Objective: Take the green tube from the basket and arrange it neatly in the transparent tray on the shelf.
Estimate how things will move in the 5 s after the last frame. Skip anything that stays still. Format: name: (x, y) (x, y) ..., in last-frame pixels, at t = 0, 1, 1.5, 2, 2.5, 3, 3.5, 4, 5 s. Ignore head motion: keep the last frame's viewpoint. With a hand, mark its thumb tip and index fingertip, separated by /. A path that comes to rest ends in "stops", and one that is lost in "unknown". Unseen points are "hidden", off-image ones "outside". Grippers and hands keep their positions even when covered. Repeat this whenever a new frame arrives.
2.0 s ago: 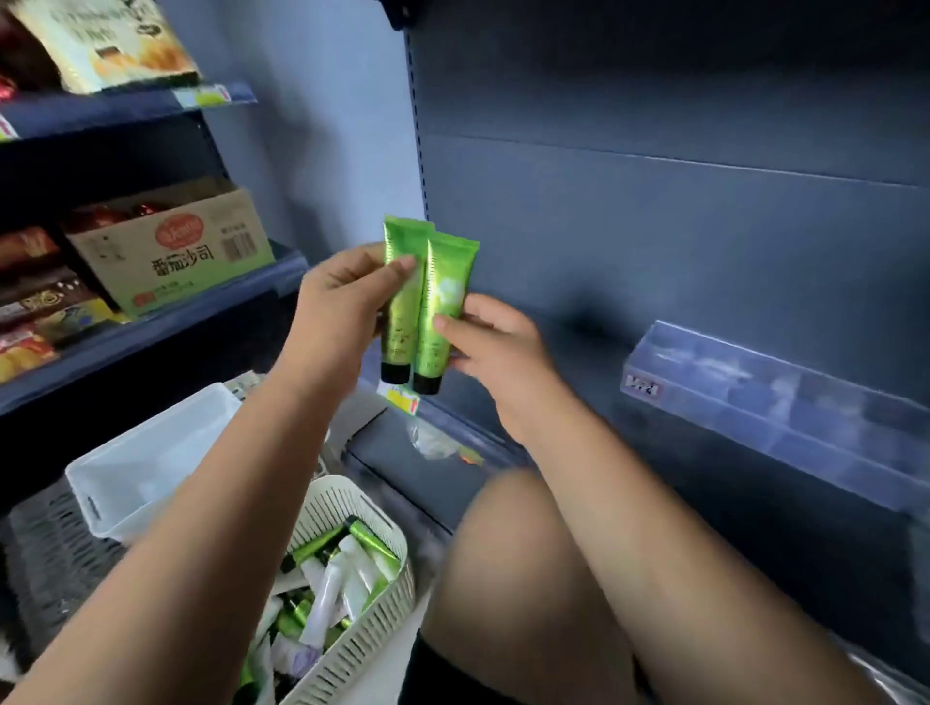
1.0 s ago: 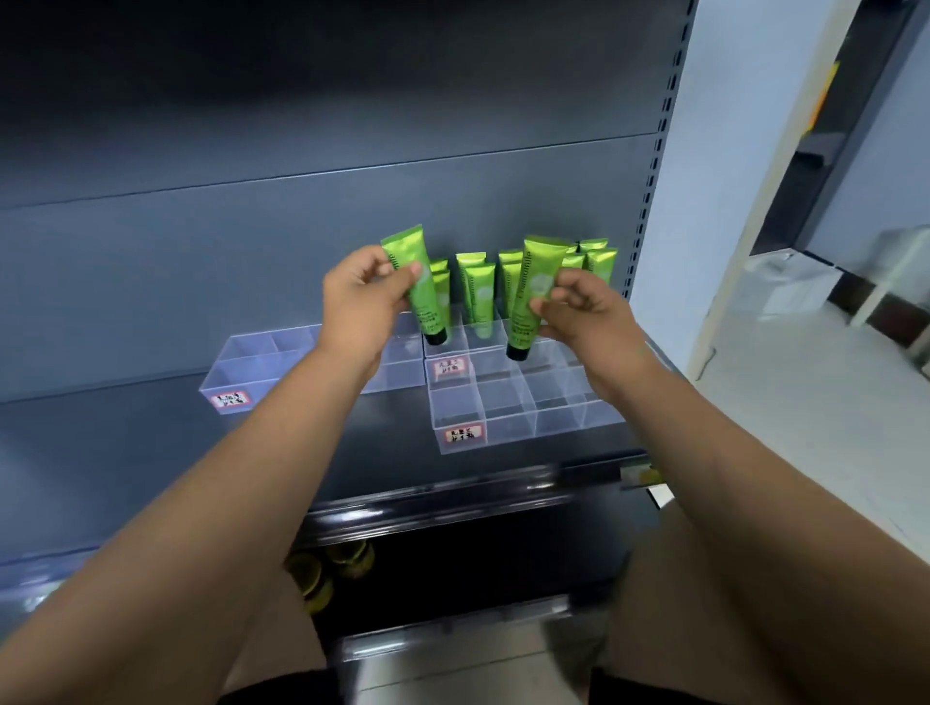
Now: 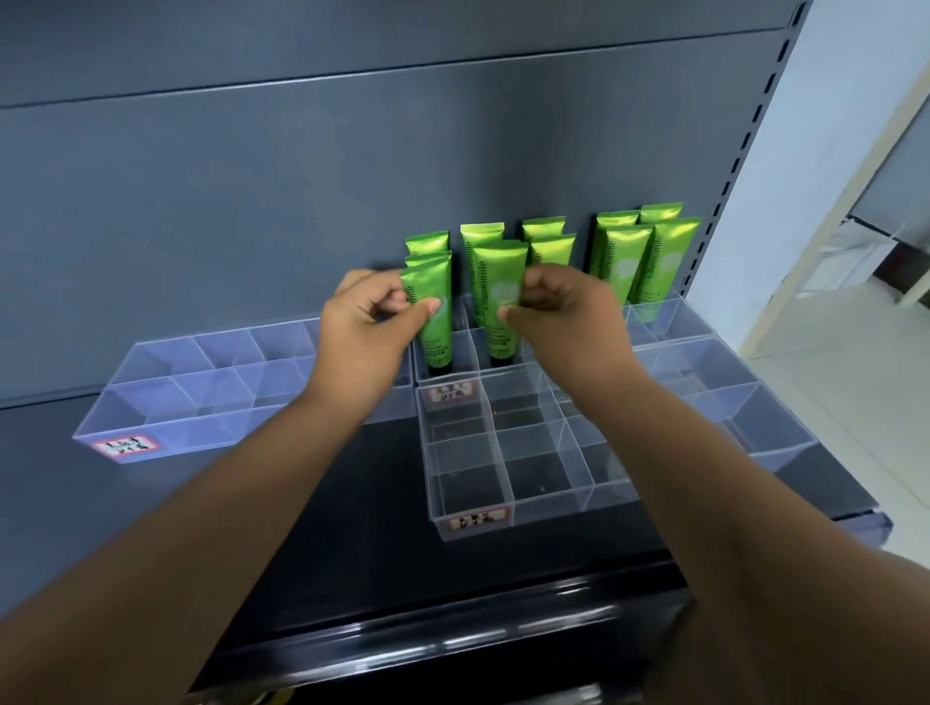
left hand: (431, 301)/(419, 306) (428, 345)/(412, 335) (430, 339)/(417, 335) (431, 336)/(417, 325) (429, 313)/(398, 300) (171, 453)/(83, 391) unknown
right hand: (505, 311)/(529, 317) (518, 314)/(525, 317) (522, 318)/(521, 315) (525, 321)/(523, 322) (506, 314)/(526, 297) (263, 420)/(313, 330) unknown

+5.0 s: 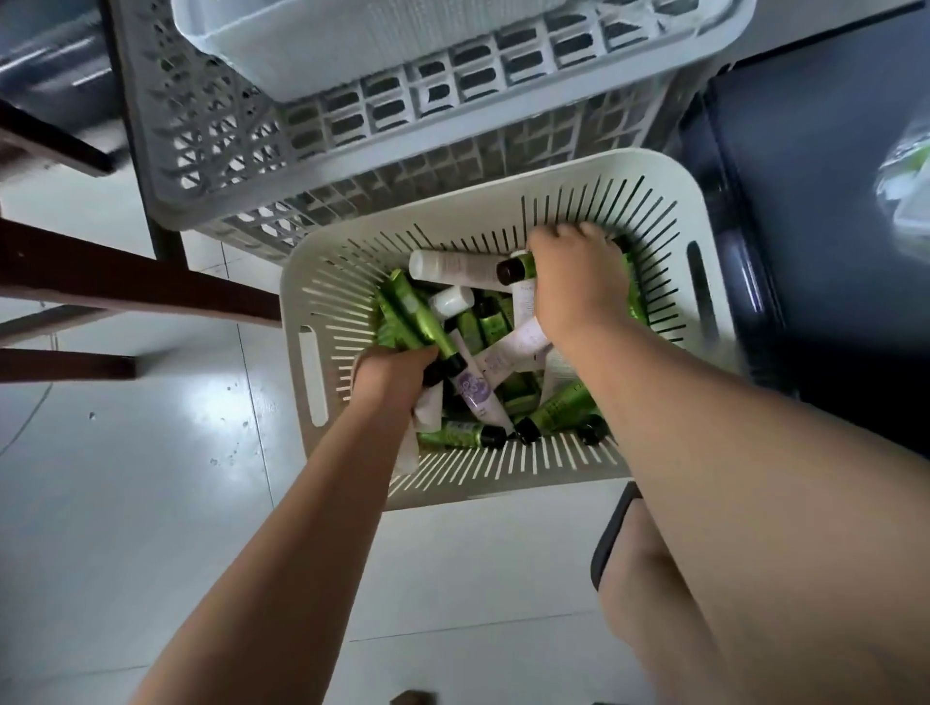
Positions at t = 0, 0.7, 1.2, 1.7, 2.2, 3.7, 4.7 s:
green tube with black cap: (424, 323) (388, 271) hidden hidden hidden hidden hidden
green tube with black cap: (529, 266) (557, 258) hidden hidden hidden hidden hidden
left hand: (434, 346)/(424, 367) (411, 312)/(418, 308) unknown
right hand: (555, 271)/(543, 242) (576, 227)/(669, 131) unknown

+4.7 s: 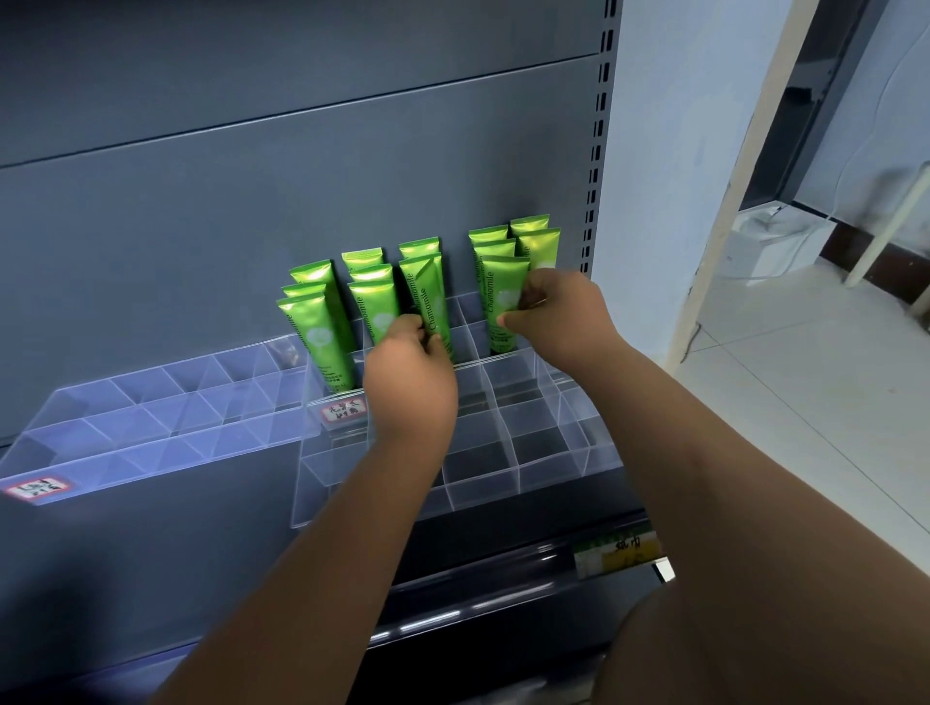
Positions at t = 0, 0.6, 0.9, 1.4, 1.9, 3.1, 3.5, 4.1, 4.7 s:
green tube with black cap: (503, 302) (491, 302) (492, 302) (492, 301) (492, 301) (491, 301) (492, 301) (491, 283) (502, 280)
left hand: (424, 335)/(420, 323) (422, 325)/(403, 312) (414, 291)/(409, 282) (395, 276)/(418, 261) (402, 271)/(430, 262) (396, 275)/(422, 255) (467, 400)/(450, 413) (453, 485)/(463, 477) (408, 404)/(409, 403)
right hand: (505, 317)/(518, 315) (506, 319)/(518, 308) (505, 315)/(521, 306) (507, 309)/(513, 284) (510, 312)/(515, 289) (515, 304)/(514, 285) (506, 303)/(520, 289) (476, 305)/(508, 307) (498, 303)/(515, 302)

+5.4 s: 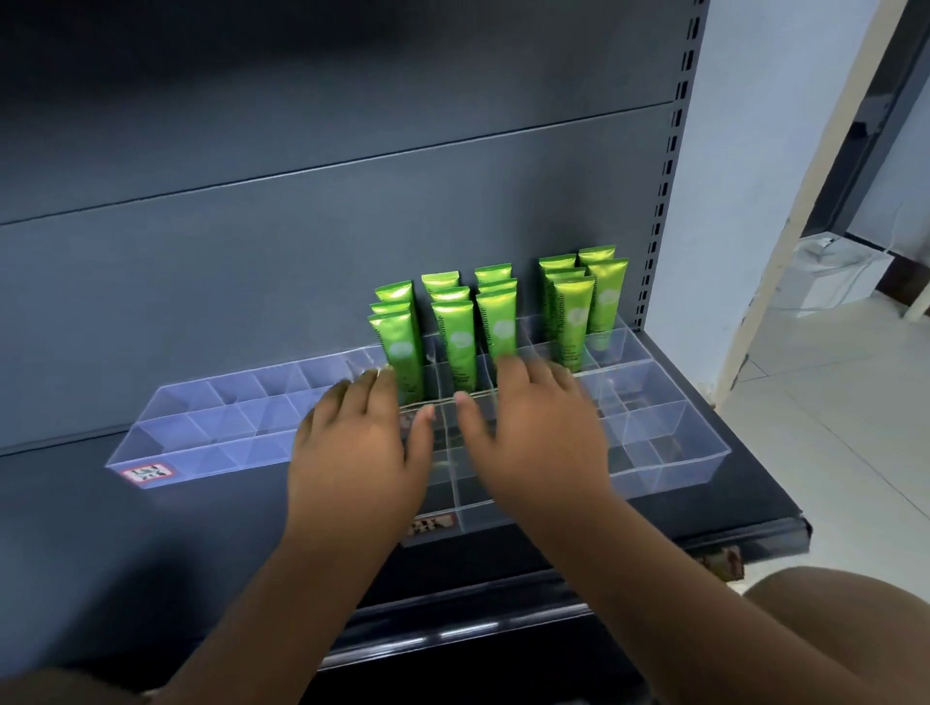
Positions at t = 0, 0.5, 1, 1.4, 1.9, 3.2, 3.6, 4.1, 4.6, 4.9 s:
green tube with black cap: hidden hidden hidden hidden hidden outside outside outside outside (295, 331)
green tube with black cap: hidden hidden hidden outside outside hidden outside outside outside (339, 322)
left hand: (419, 411)/(383, 387) outside outside outside outside outside outside outside outside (272, 286)/(233, 310)
right hand: (466, 392)/(502, 379) outside/(37, 513) outside outside outside outside outside outside (19, 306)/outside (398, 262)/(389, 231)

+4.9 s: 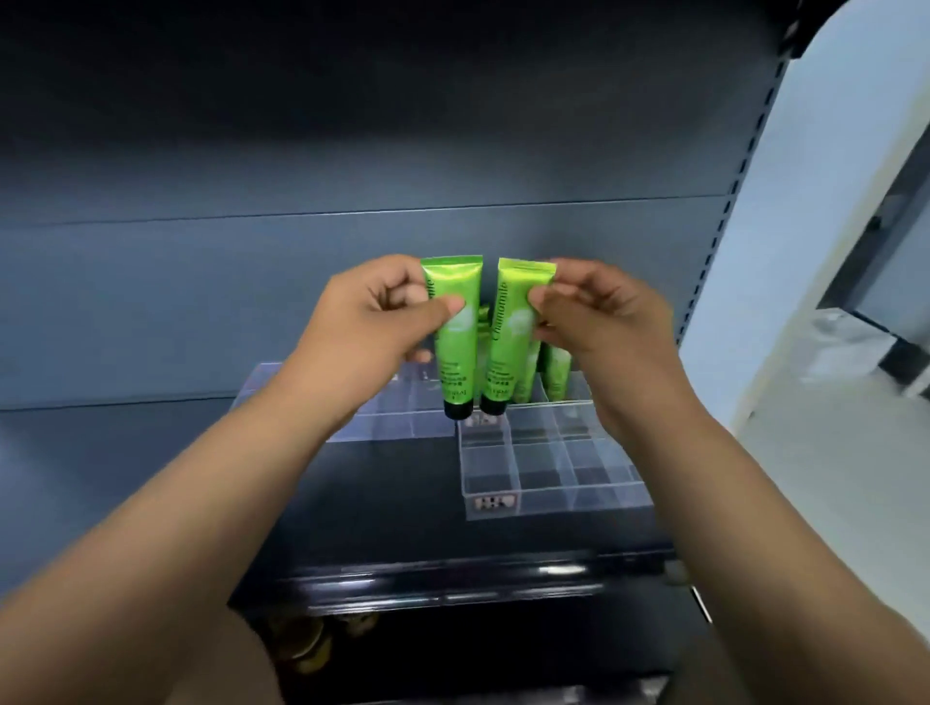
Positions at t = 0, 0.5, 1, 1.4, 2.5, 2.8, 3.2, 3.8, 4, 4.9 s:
green tube with black cap: (456, 336) (646, 345) (685, 354) (670, 354) (672, 378) (676, 383) (695, 357) (707, 353) (711, 360) (688, 364)
green tube with black cap: (511, 334) (687, 343) (675, 334) (658, 354) (651, 354) (651, 353) (652, 354) (658, 330) stops
left hand: (449, 303)/(415, 315) (615, 322)/(614, 313) (647, 332)/(643, 335) (631, 333)/(626, 339) (635, 355)/(634, 348) (638, 359)/(637, 353) (655, 335)/(648, 330) (685, 336)/(678, 318) (692, 349)/(687, 328) (658, 367)/(656, 364)
right hand: (538, 299)/(536, 277) (720, 325)/(722, 306) (697, 320)/(698, 303) (677, 341)/(674, 327) (666, 344)/(666, 340) (670, 346)/(668, 340) (667, 345)/(672, 335) (693, 361)/(691, 349) (696, 380)/(681, 372) (672, 375)/(682, 382)

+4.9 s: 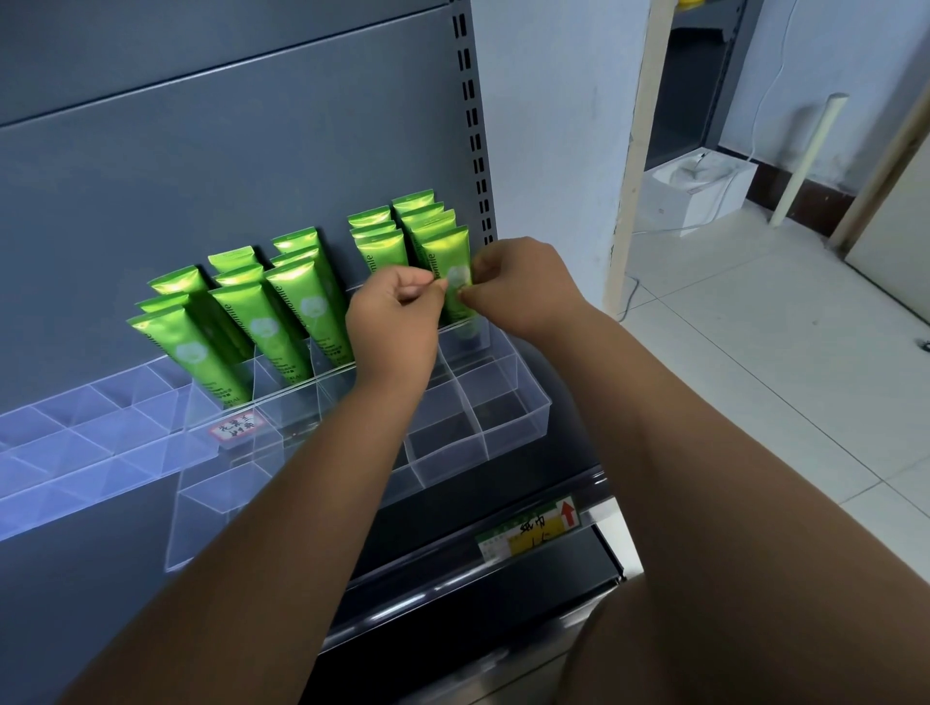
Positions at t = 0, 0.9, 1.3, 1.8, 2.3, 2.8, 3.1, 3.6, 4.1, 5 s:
green tube with black cap: (452, 273) (366, 304) hidden hidden hidden hidden hidden hidden hidden hidden
left hand: (439, 285)/(433, 281) (77, 493)/(17, 446) unknown
right hand: (460, 289)/(480, 293) (97, 429)/(139, 321) unknown

